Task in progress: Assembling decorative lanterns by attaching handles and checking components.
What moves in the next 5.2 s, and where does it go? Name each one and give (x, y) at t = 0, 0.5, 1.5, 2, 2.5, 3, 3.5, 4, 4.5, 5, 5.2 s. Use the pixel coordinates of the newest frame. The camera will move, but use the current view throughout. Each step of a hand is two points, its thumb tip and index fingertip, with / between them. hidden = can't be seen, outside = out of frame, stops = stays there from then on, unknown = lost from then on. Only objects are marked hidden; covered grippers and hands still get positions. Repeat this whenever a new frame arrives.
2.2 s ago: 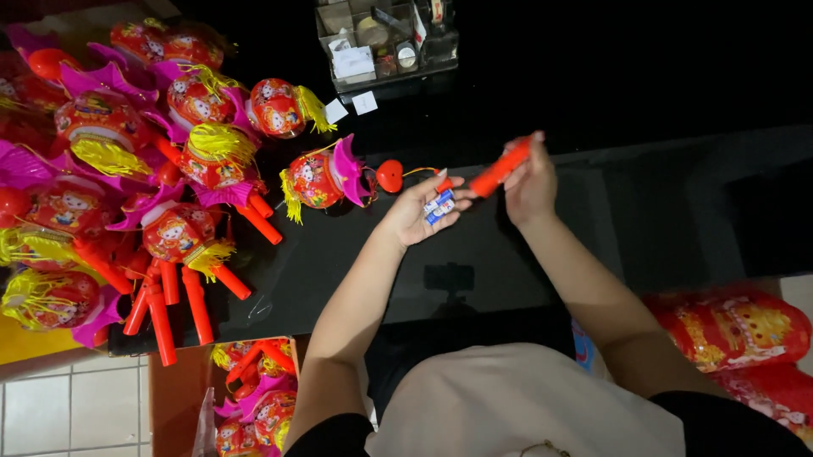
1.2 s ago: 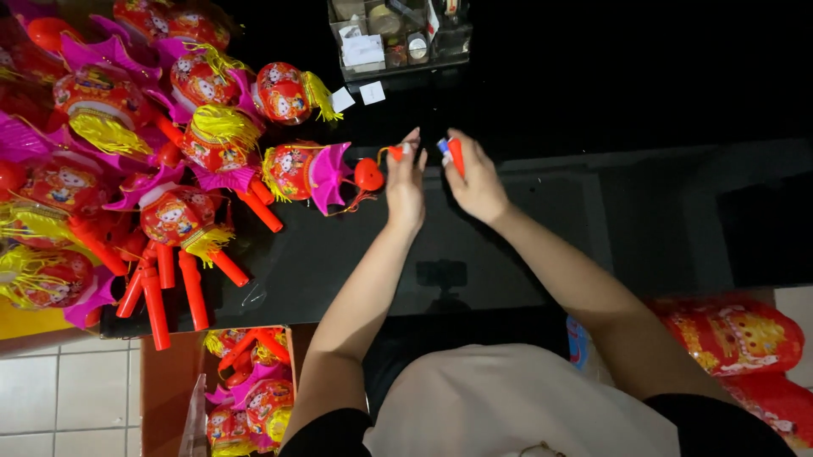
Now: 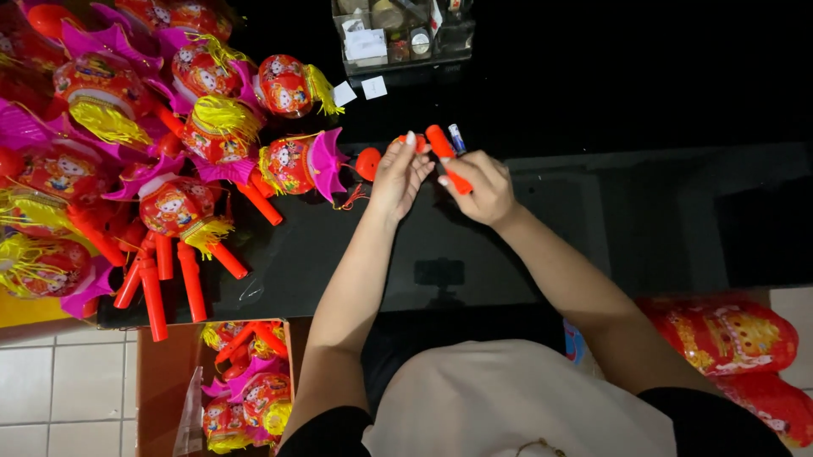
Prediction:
left hand: (414, 137)/(420, 144) (398, 135)/(410, 131) (409, 139)/(411, 127) (415, 144)/(413, 127) (414, 143)/(412, 129) (416, 144)/(414, 130) stops
right hand: (443, 178)/(444, 161) (440, 175)/(442, 169) (437, 168)/(447, 156) (447, 167)/(451, 173) (443, 173)/(449, 158) (440, 176)/(441, 162) (440, 176)/(444, 160) (439, 178)/(440, 172) (440, 170)/(434, 165) (450, 160)/(439, 159) (440, 176)/(443, 157)

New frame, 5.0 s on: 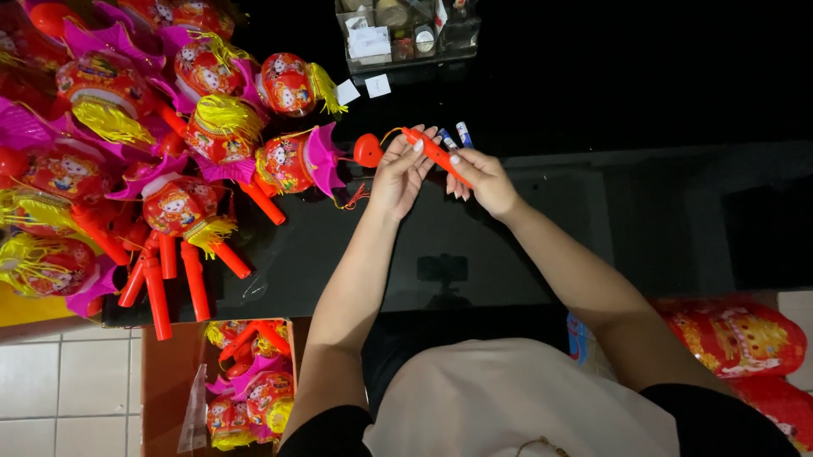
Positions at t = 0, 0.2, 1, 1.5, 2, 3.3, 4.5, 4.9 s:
red lantern with pink roof and yellow tassel: (293, 163) (293, 163) (293, 163) (293, 163) (293, 163) (428, 226) (237, 375) (247, 389)
red plastic handle tube: (446, 161) (445, 159) (448, 158) (447, 164) (450, 160) (492, 196) (268, 360) (268, 360)
left hand: (422, 145)/(422, 128) (423, 146)/(422, 129) (425, 147)/(423, 131) (425, 148)/(425, 131) (428, 149)/(424, 136) (360, 189)/(430, 170) (256, 359)/(199, 386) (332, 217)/(267, 194)
right hand: (453, 159)/(441, 158) (442, 175)/(446, 157) (447, 168)/(449, 160) (453, 154)/(452, 182) (448, 165)/(450, 160) (498, 203)/(488, 163) (286, 268)/(276, 254) (311, 142)/(288, 69)

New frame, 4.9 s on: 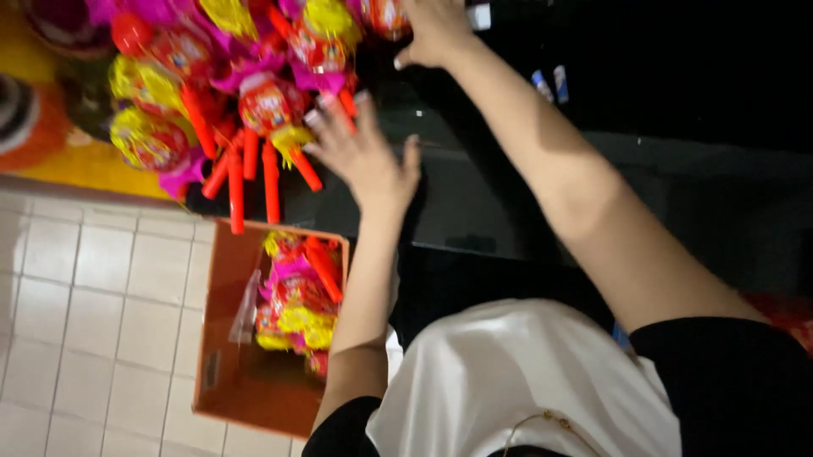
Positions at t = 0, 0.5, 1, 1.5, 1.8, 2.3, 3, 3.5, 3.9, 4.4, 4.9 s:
red lantern with pink roof and yellow tassel: (385, 15) (403, 9) (429, 1) outside outside (540, 118) (530, 133) (477, 82) (493, 103) (509, 122) (509, 118)
red plastic handle tube: hidden hidden hidden (386, 22) (448, 38) (510, 221) (566, 198) (553, 152) (569, 119) (563, 117) (555, 122)
red lantern with pink roof and yellow tassel: (323, 38) (323, 38) (314, 52) (334, 7) (348, 4) (363, 63) stops
left hand: (412, 139)/(358, 99) (392, 26)/outside (380, 19)/outside (411, 30)/outside (393, 33)/outside (524, 131)/(547, 46) (526, 167)/(554, 82) (475, 64)/(469, 34) (480, 51)/(533, 67) (504, 103)/(524, 89) (501, 102)/(517, 89)
right hand: (398, 65)/outside (385, 38)/outside (417, 35)/outside (461, 7)/outside (570, 28)/outside (588, 96)/(550, 87) (570, 105)/(508, 132) (579, 116)/(528, 98) (599, 85)/(548, 87) (590, 86)/(559, 122) (579, 96)/(555, 137)

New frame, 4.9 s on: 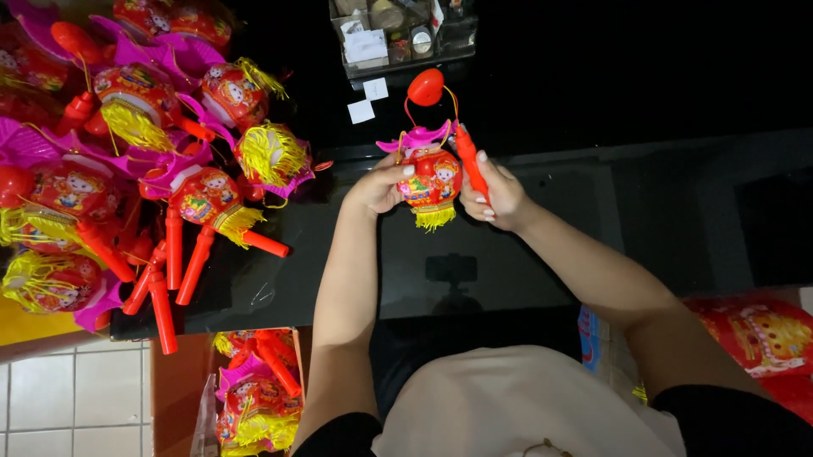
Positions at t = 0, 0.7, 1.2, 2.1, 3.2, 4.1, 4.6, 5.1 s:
red lantern with pink roof and yellow tassel: (429, 175) (425, 172) (425, 174) (433, 210) (401, 194) (335, 210) stops
red plastic handle tube: (474, 170) (470, 180) (468, 181) (477, 181) (476, 187) (489, 192) (468, 183) (468, 167)
left hand: (415, 168)/(429, 150) (402, 159)/(421, 138) (406, 170)/(418, 139) (431, 234)/(420, 193) (381, 209)/(405, 198) (466, 164)/(479, 146) (432, 150)/(442, 134) (425, 150)/(429, 137)
right hand: (483, 152)/(472, 192) (472, 163)/(452, 155) (471, 163)/(449, 152) (475, 220)/(472, 200) (478, 170)/(459, 179) (483, 173)/(468, 177) (472, 174)/(462, 194) (483, 174)/(479, 184)

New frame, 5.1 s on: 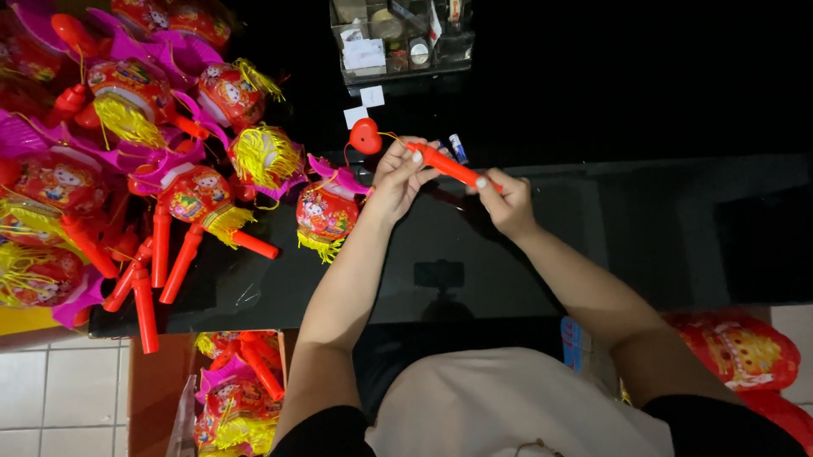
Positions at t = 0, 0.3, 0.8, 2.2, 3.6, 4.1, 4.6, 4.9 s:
blue and white battery: (441, 151) (441, 151) (441, 151) (441, 151) hidden (456, 142) (459, 143) (469, 135)
blue and white battery: (459, 149) (459, 149) (459, 149) (459, 149) hidden hidden (479, 169) (487, 162)
red plastic handle tube: (462, 174) (465, 168) (464, 165) (460, 174) (416, 160) (430, 170) (444, 178) (443, 175)
left hand: (421, 154)/(425, 141) (419, 149)/(422, 139) (418, 146)/(421, 137) (418, 141)/(417, 146) (418, 146)/(413, 152) (440, 160)/(426, 167) (455, 181)/(434, 174) (455, 178)/(433, 172)
right hand: (477, 181)/(473, 190) (472, 179)/(478, 173) (472, 179)/(486, 162) (471, 178)/(476, 158) (431, 169)/(439, 158) (459, 142)/(455, 129) (470, 134)/(468, 128) (484, 126)/(483, 120)

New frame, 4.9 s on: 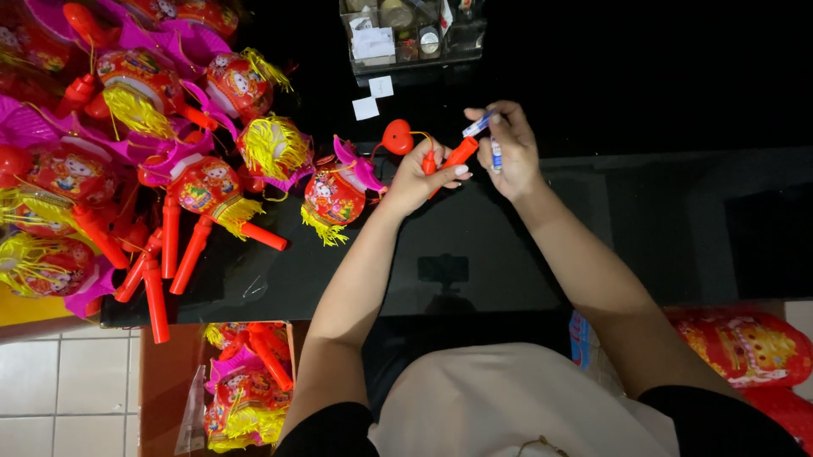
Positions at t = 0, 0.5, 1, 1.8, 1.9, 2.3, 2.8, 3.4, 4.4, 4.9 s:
blue and white battery: (495, 154) (493, 157) (496, 156) (474, 134) (484, 123) (482, 134) (490, 137) (487, 130) (440, 117) (427, 123)
red plastic handle tube: (451, 166) (447, 169) (451, 164) (446, 160) (447, 159) (450, 160) (458, 165) (454, 162) (436, 149) (442, 148)
left hand: (464, 169)/(442, 163) (462, 169)/(440, 164) (462, 170)/(439, 162) (460, 165)/(436, 161) (460, 164)/(437, 161) (463, 169)/(439, 165) (465, 176)/(443, 172) (463, 173)/(441, 170) (441, 143)/(423, 148) (418, 138)/(408, 138)
right hand: (493, 116)/(492, 110) (491, 119)/(491, 111) (486, 118)/(486, 108) (476, 130)/(472, 115) (478, 129)/(479, 110) (472, 140)/(472, 128) (477, 142)/(471, 131) (491, 131)/(474, 121) (444, 160)/(447, 134) (444, 169)/(437, 141)

